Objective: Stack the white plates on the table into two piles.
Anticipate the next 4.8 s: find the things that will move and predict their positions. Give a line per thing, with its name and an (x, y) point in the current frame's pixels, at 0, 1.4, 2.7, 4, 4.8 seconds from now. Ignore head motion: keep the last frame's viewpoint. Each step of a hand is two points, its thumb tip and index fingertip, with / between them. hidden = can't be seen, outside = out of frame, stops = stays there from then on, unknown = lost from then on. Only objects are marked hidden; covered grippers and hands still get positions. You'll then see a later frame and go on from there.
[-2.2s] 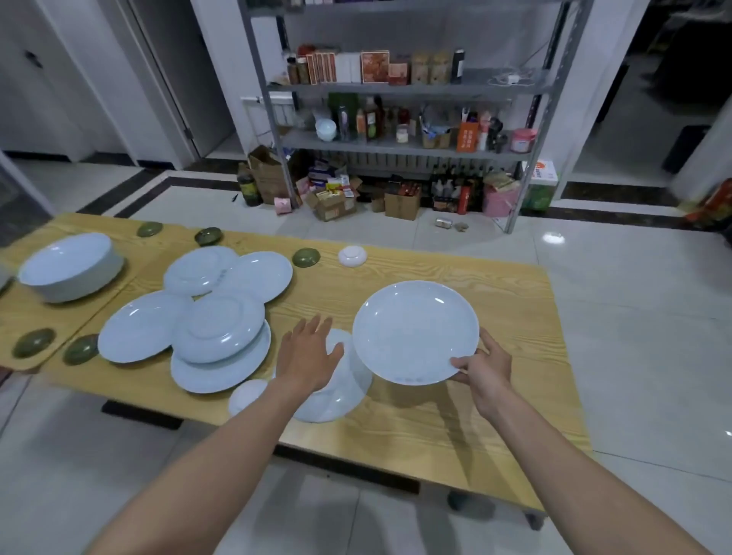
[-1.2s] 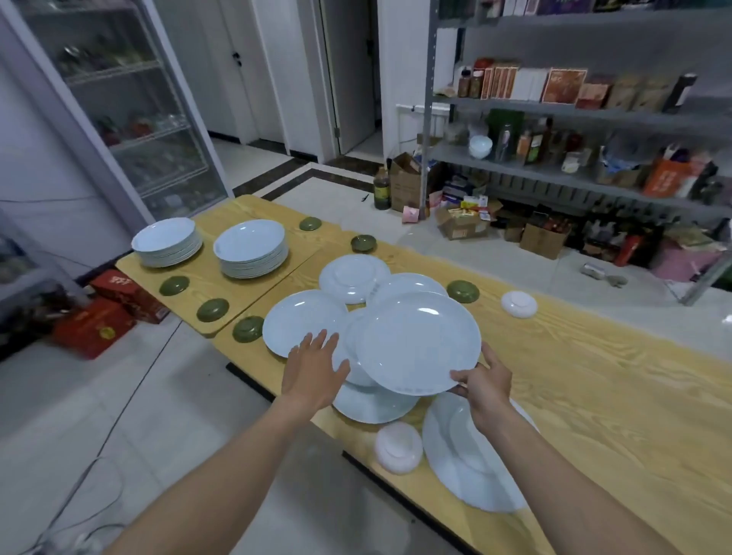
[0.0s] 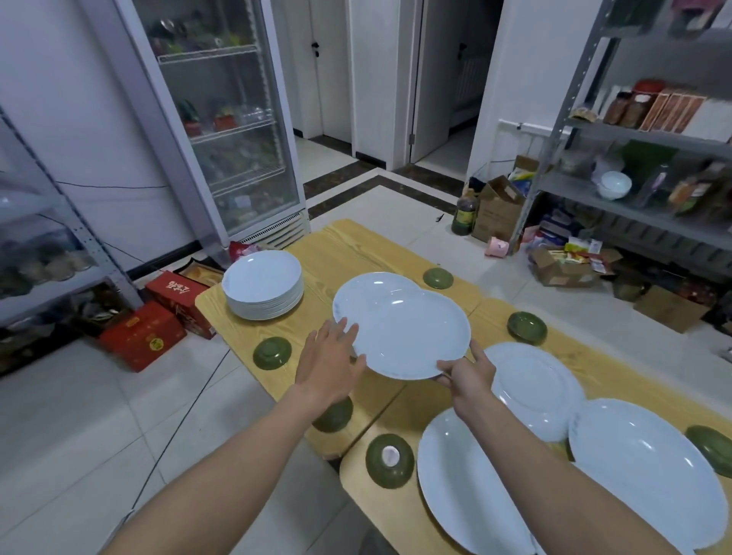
large white plate: (409, 333) (380, 305) stops
large white plate: (610, 549) (610, 549) (609, 549) outside outside
left hand: (365, 349)/(354, 318) (374, 307)/(377, 286) (591, 514)/(551, 455) outside/(677, 397) (692, 468)/(684, 428)
right hand: (435, 368)/(465, 339) (413, 323)/(424, 322) outside outside outside

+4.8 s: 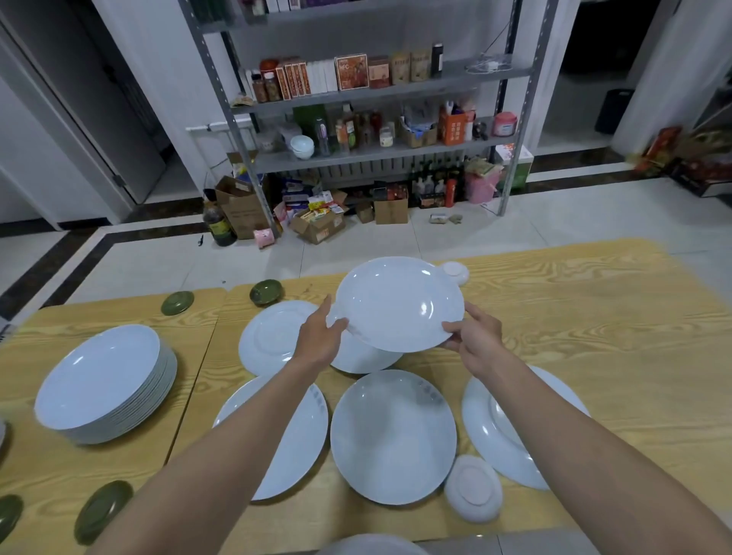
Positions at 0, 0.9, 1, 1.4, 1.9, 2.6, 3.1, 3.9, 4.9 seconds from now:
large white plate: (399, 303) (400, 301) (396, 299) (388, 298) (389, 289) (349, 322) (194, 373) (90, 349) (78, 350)
large white plate: (364, 352) (364, 352) (364, 352) (350, 341) (342, 328) (280, 348) (136, 412) (29, 400) (58, 391)
left hand: (342, 319)/(335, 297) (343, 352)/(331, 332) (342, 353)/(329, 335) (336, 356)/(321, 333) (328, 348)/(306, 327) (283, 390)/(244, 368) (140, 465)/(98, 441) (26, 444)/outside (40, 414)/(21, 404)
right hand: (442, 329)/(455, 302) (428, 330)/(453, 309) (423, 330)/(448, 310) (414, 326)/(438, 308) (418, 320)/(440, 301) (395, 356)/(415, 317) (250, 408)/(288, 353) (134, 375)/(174, 332) (106, 369)/(154, 337)

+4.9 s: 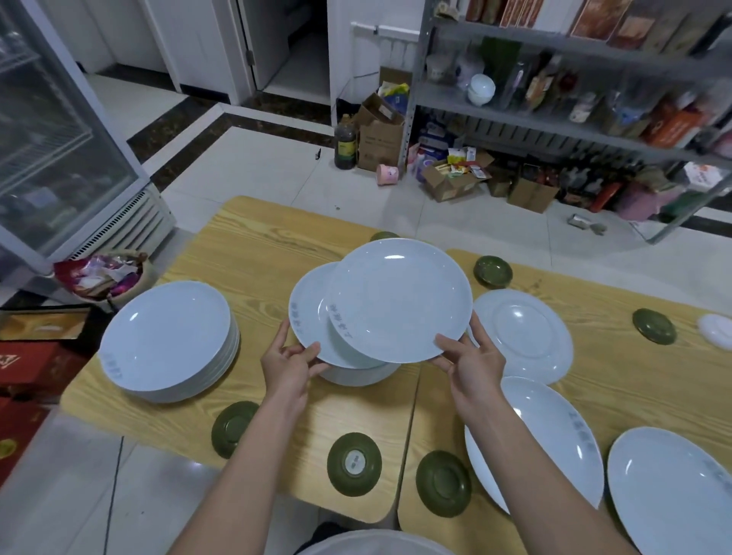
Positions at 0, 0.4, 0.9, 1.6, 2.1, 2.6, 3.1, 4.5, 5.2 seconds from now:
large white plate: (398, 300) (381, 311) (362, 309) (357, 309) stops
large white plate: (324, 320) (314, 318) (303, 333) (302, 338) hidden hidden hidden hidden hidden
large white plate: (675, 498) (675, 498) (675, 498) (675, 498) (675, 498) (675, 498) (675, 498) (662, 496) (691, 470)
left hand: (321, 345)/(288, 320) (321, 349)/(293, 323) (316, 346)/(295, 320) (312, 346)/(294, 320) (306, 345)/(316, 343) (475, 429)/(460, 376) (579, 470)/(564, 411) outside/(575, 510) outside/(548, 500)
right hand: (433, 337)/(463, 311) (412, 342)/(441, 318) (399, 343)/(420, 308) (392, 343)/(404, 317) (398, 350)/(415, 330) (519, 457)/(528, 390) (621, 491)/(638, 430) outside outside

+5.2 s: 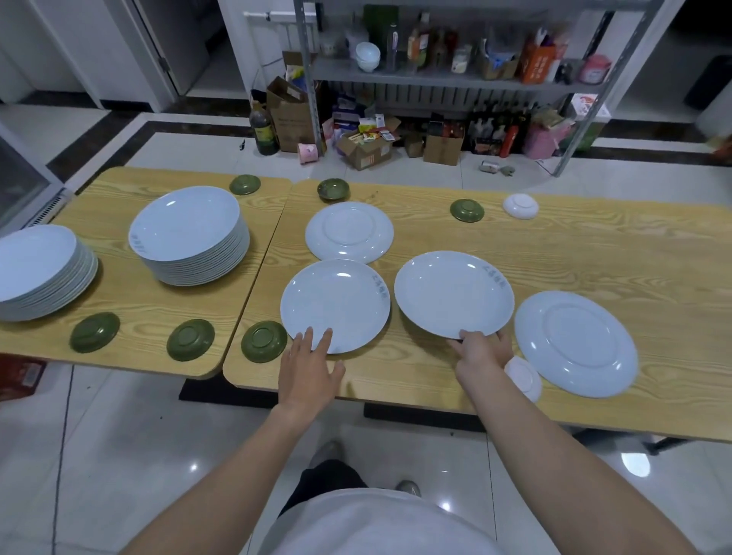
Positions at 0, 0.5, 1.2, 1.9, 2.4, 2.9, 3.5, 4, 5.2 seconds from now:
large white plate: (454, 294) (409, 270) (387, 239) (333, 220) (260, 185) (233, 174) (215, 192) (195, 211) (187, 220)
large white plate: (335, 304) (332, 305) (327, 301) (279, 282) (212, 240) (173, 216) (164, 227) (148, 236) (146, 255)
left hand: (339, 357)/(324, 325) (327, 341)/(283, 324) (315, 339)/(281, 310) (280, 320)/(224, 293) (202, 271)/(157, 249) (161, 242)/(126, 228) (160, 243)/(132, 237) (153, 249)/(128, 238) (151, 258)/(128, 241)
right hand: (460, 336)/(494, 321) (420, 311)/(452, 295) (400, 275)/(434, 260) (365, 265)/(397, 235) (275, 222)/(308, 197) (238, 200)/(272, 183) (222, 211)/(259, 196) (203, 225)/(240, 212) (205, 239)/(230, 221)

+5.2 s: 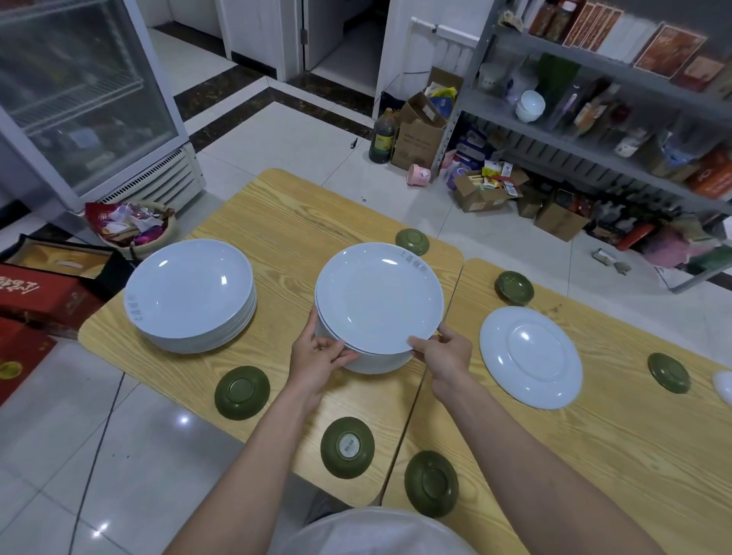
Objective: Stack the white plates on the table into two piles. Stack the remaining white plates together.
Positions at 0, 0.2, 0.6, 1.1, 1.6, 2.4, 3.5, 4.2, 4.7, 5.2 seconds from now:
large white plate: (531, 356) (531, 356) (531, 356) (531, 356) (531, 356) (531, 356) (537, 351) (587, 366) (600, 423) (577, 445)
left hand: (343, 344)/(315, 306) (345, 345)/(316, 305) (356, 349)/(333, 304) (493, 413)/(467, 364) (603, 462)/(583, 400) (554, 375)/(541, 334) (534, 353)/(492, 340) (560, 373)/(547, 349) (536, 392)/(543, 397) (511, 437)/(520, 416)
right hand: (407, 341)/(430, 319) (407, 340)/(427, 321) (423, 334)/(423, 338) (510, 419)/(533, 359) (622, 464)/(650, 402) (599, 394)/(614, 360) (567, 366)/(575, 371) (623, 395)/(646, 396) (672, 472)/(657, 452) (638, 514)/(633, 480)

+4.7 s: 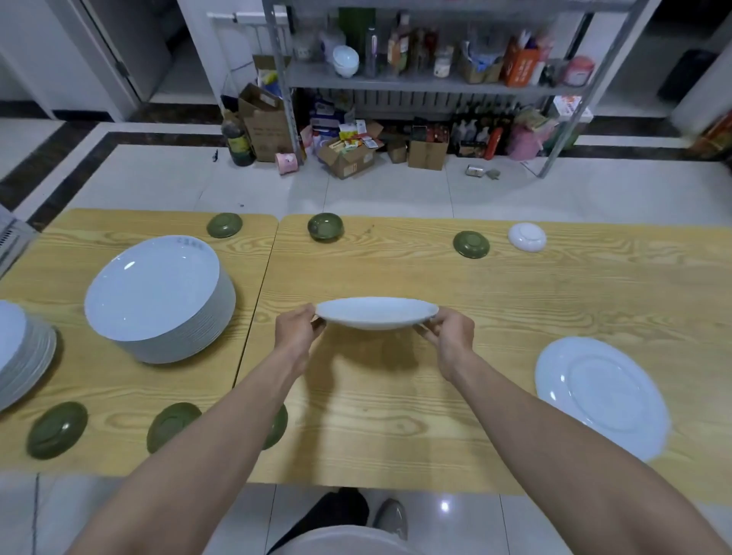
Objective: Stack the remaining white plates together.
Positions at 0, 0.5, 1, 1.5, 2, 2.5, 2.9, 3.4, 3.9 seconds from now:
large white plate: (376, 311) (377, 338) stops
left hand: (314, 310)/(323, 311) (323, 357)/(329, 336) (323, 355)/(324, 335) (347, 346)/(345, 319) (514, 416)/(500, 367) (604, 422)/(591, 372) (603, 395)/(588, 352) (575, 395)/(543, 391) (603, 395)/(542, 384)
right hand: (429, 324)/(422, 313) (431, 369)/(416, 345) (424, 372)/(410, 346) (430, 369)/(437, 339) (578, 434)/(591, 381) (666, 437)/(688, 391) (667, 415)/(686, 374) (651, 414)/(670, 424) (637, 408)/(657, 418)

